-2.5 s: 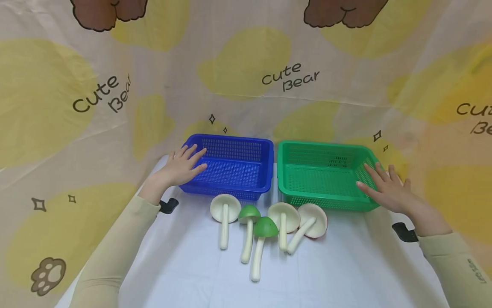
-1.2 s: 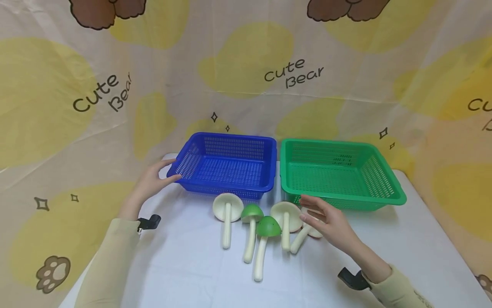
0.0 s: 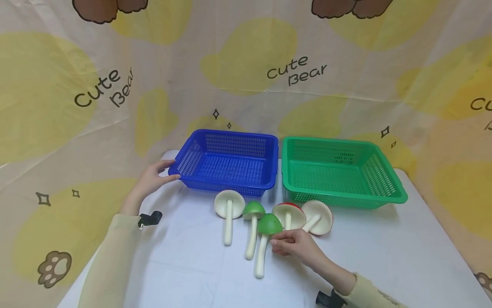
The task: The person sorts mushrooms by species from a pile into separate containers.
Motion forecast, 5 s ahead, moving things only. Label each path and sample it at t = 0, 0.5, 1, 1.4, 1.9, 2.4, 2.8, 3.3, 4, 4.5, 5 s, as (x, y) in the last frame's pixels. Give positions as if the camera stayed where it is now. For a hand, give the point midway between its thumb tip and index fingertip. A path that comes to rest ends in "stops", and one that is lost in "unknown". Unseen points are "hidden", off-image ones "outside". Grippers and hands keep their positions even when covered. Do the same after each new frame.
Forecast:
green-capped toy mushroom: (265, 240) (265, 240) (264, 240) (264, 240) (264, 240) (265, 237) (265, 219) (260, 193) (254, 168) (252, 160) (251, 157)
right hand: (269, 241) (264, 246) (260, 250) (260, 252) (260, 252) (262, 248) (261, 230) (256, 204) (250, 179) (247, 169) (246, 165)

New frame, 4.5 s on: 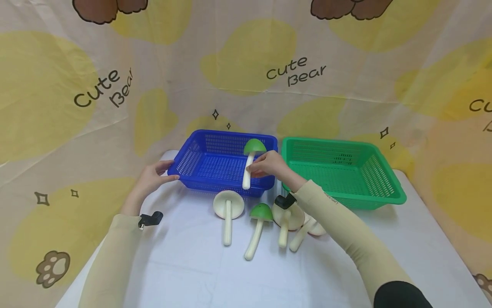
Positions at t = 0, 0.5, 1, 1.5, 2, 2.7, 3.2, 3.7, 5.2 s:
green-capped toy mushroom: (251, 160) (250, 157) (254, 158) (208, 163) stops
right hand: (246, 169) (245, 165) (251, 161) (254, 162) (249, 177) (250, 217) (256, 232) (257, 236) (255, 230)

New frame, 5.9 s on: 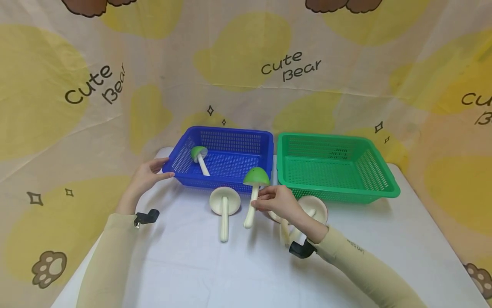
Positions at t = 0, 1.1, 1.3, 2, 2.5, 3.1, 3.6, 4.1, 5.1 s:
green-capped toy mushroom: (254, 193) (246, 158) (244, 154) (244, 150) (239, 159) stops
right hand: (252, 201) (242, 164) (239, 162) (240, 156) (244, 151) (253, 151) (268, 161) (296, 168) (362, 174)

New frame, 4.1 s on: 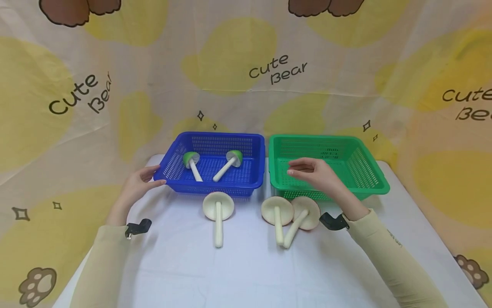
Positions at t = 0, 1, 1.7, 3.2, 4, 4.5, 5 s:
left hand: (158, 173) (158, 174) (158, 174) (159, 173) (188, 195) (205, 209) (214, 217)
right hand: (286, 169) (351, 173) (379, 181) (379, 186) stops

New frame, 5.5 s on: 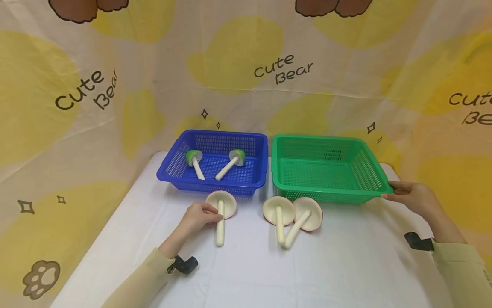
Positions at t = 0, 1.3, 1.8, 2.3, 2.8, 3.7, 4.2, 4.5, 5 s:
red-capped toy mushroom: (221, 215) (245, 203) (265, 181) (280, 156) (286, 151) (291, 164) stops
left hand: (217, 217) (241, 205) (263, 184) (278, 158) (284, 153) (287, 153) (292, 158) (292, 168) (282, 200)

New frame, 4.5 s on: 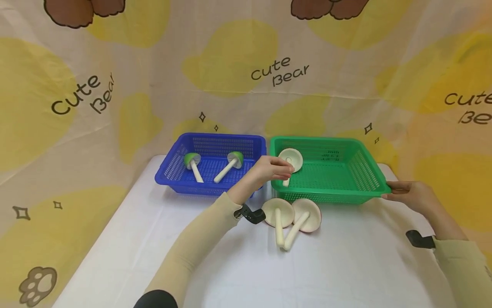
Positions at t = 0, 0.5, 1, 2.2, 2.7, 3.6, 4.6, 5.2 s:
red-capped toy mushroom: (278, 221) (278, 221) (278, 221) (279, 222) (279, 219) (297, 193) (306, 157) (304, 159)
left hand: (290, 169) (281, 201) (271, 219) (276, 225) (276, 223) (293, 198) (304, 159) (298, 156)

